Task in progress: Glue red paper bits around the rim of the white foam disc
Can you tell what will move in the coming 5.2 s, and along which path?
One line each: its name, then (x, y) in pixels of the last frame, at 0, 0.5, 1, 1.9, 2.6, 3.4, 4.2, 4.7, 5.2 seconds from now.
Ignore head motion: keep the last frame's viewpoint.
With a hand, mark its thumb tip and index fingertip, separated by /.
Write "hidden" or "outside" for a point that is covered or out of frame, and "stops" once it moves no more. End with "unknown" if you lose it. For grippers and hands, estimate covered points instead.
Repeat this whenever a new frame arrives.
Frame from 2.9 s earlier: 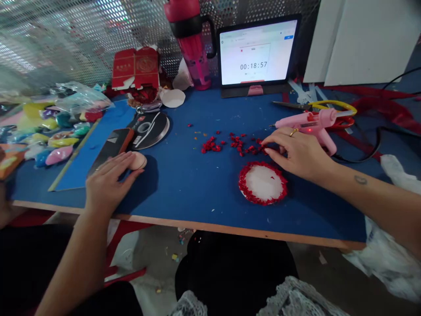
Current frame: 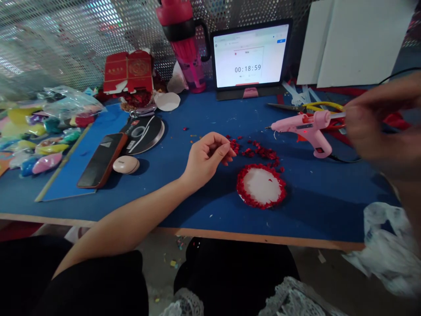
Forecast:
pink hot glue gun: (308, 127) (308, 127) (309, 122) (299, 140) (301, 140) (303, 139) (308, 121) stops
small red paper bit: (236, 154) (235, 154) (235, 155) (241, 156) (241, 156) (242, 158) (247, 167) (251, 173) (252, 173)
left hand: (236, 144)/(229, 148) (233, 145)/(229, 148) (233, 148)/(231, 149) (237, 159)/(237, 158) (238, 159)/(238, 159) (239, 159)/(239, 159) (238, 168)/(239, 174) (244, 186)/(246, 185) (244, 188)/(246, 191)

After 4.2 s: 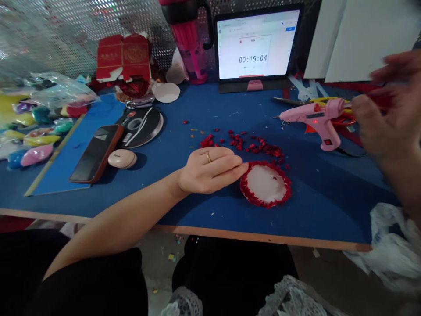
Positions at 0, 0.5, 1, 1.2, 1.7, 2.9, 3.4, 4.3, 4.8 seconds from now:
left hand: (243, 165)/(244, 172) (249, 184)/(250, 183) (249, 186)/(250, 189) (246, 164)/(252, 163) (259, 206)/(258, 160) stops

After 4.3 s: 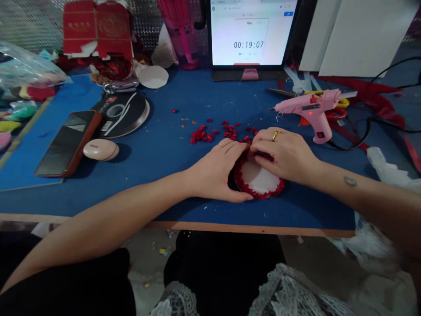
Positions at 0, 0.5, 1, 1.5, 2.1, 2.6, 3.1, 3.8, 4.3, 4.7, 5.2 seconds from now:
small red paper bit: hidden hidden hidden hidden hidden hidden hidden (253, 143) (270, 125) (258, 143) (253, 148)
left hand: (251, 199)/(252, 155) (251, 199)/(252, 155) (250, 199)/(254, 149) (251, 200)/(254, 152) (247, 203)/(260, 150) (249, 178)/(246, 146) (236, 147)/(234, 147) (250, 148)/(249, 150) (226, 135)/(232, 131) (257, 145)/(253, 144) (251, 149)/(250, 152)
right hand: (254, 153)/(251, 155) (254, 153)/(251, 155) (255, 153)/(249, 153) (255, 153)/(250, 156) (268, 134)/(264, 140) (268, 136)/(267, 137) (256, 139)/(254, 143) (258, 143)/(260, 145) (268, 129)/(274, 130) (259, 150)/(265, 148) (258, 152)/(260, 150)

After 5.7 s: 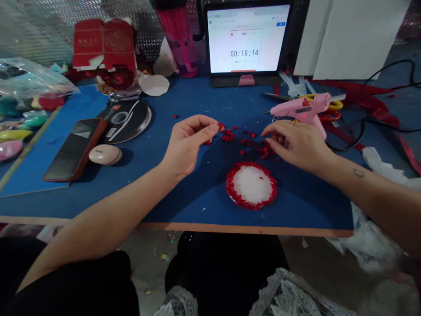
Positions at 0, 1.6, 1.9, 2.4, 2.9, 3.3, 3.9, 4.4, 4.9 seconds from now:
pink hot glue gun: (306, 110) (306, 110) (306, 110) (306, 112) (305, 113) (317, 115) (300, 128) stops
small red paper bit: (220, 126) (250, 157) (249, 158) (234, 136) (231, 137) (235, 144) (238, 147) stops
left hand: (218, 126)/(218, 130) (246, 157)/(247, 159) (244, 157)/(247, 160) (233, 139)/(232, 138) (229, 140)/(230, 140) (232, 146)/(233, 147) (235, 149)/(237, 151) stops
right hand: (268, 141)/(262, 139) (256, 158)/(254, 159) (252, 159)/(253, 158) unknown

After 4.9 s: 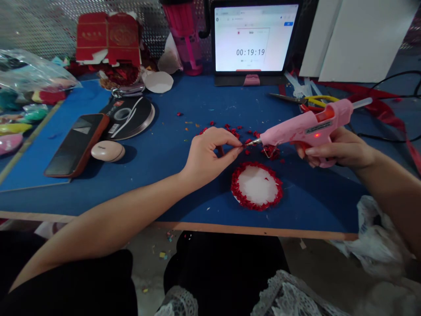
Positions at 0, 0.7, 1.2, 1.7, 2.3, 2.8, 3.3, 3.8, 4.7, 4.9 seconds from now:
pink hot glue gun: (313, 129) (315, 128) (309, 117) stops
small red paper bit: (244, 146) (243, 143) (247, 153) (249, 152) (258, 166) hidden hidden hidden hidden hidden
left hand: (239, 148)/(243, 151) (240, 146)/(241, 147) (243, 154)/(244, 157) (245, 163)/(246, 171) (251, 177)/(251, 178) (250, 161)/(250, 162) (251, 162)/(251, 164) (247, 162)/(251, 165) (238, 167)/(241, 148) (237, 169)/(244, 150)
right hand: (303, 153)/(302, 157) (304, 152)/(304, 153) (296, 131)/(302, 132) unknown

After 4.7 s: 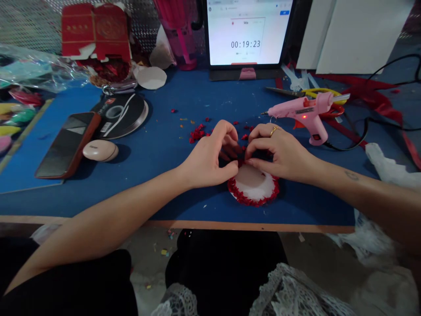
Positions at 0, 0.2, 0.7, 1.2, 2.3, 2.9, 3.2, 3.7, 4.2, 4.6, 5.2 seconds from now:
left hand: (234, 164)/(237, 144) (233, 165)/(239, 146) (233, 166)/(239, 146) (233, 165)/(239, 146) (233, 166)/(239, 145) (233, 166)/(239, 146) (234, 166)/(240, 146) (233, 165)/(239, 145) (233, 165)/(239, 146) (227, 147)/(229, 139) (222, 136)/(228, 135)
right hand: (249, 160)/(248, 161) (251, 159)/(247, 161) (252, 158)/(247, 159) (253, 157)/(249, 159) (250, 158)/(247, 160) (252, 158)/(247, 160) (252, 158)/(247, 161) (247, 159)/(245, 159) (246, 157)/(245, 157) (263, 137)/(262, 142) (263, 160)/(277, 162)

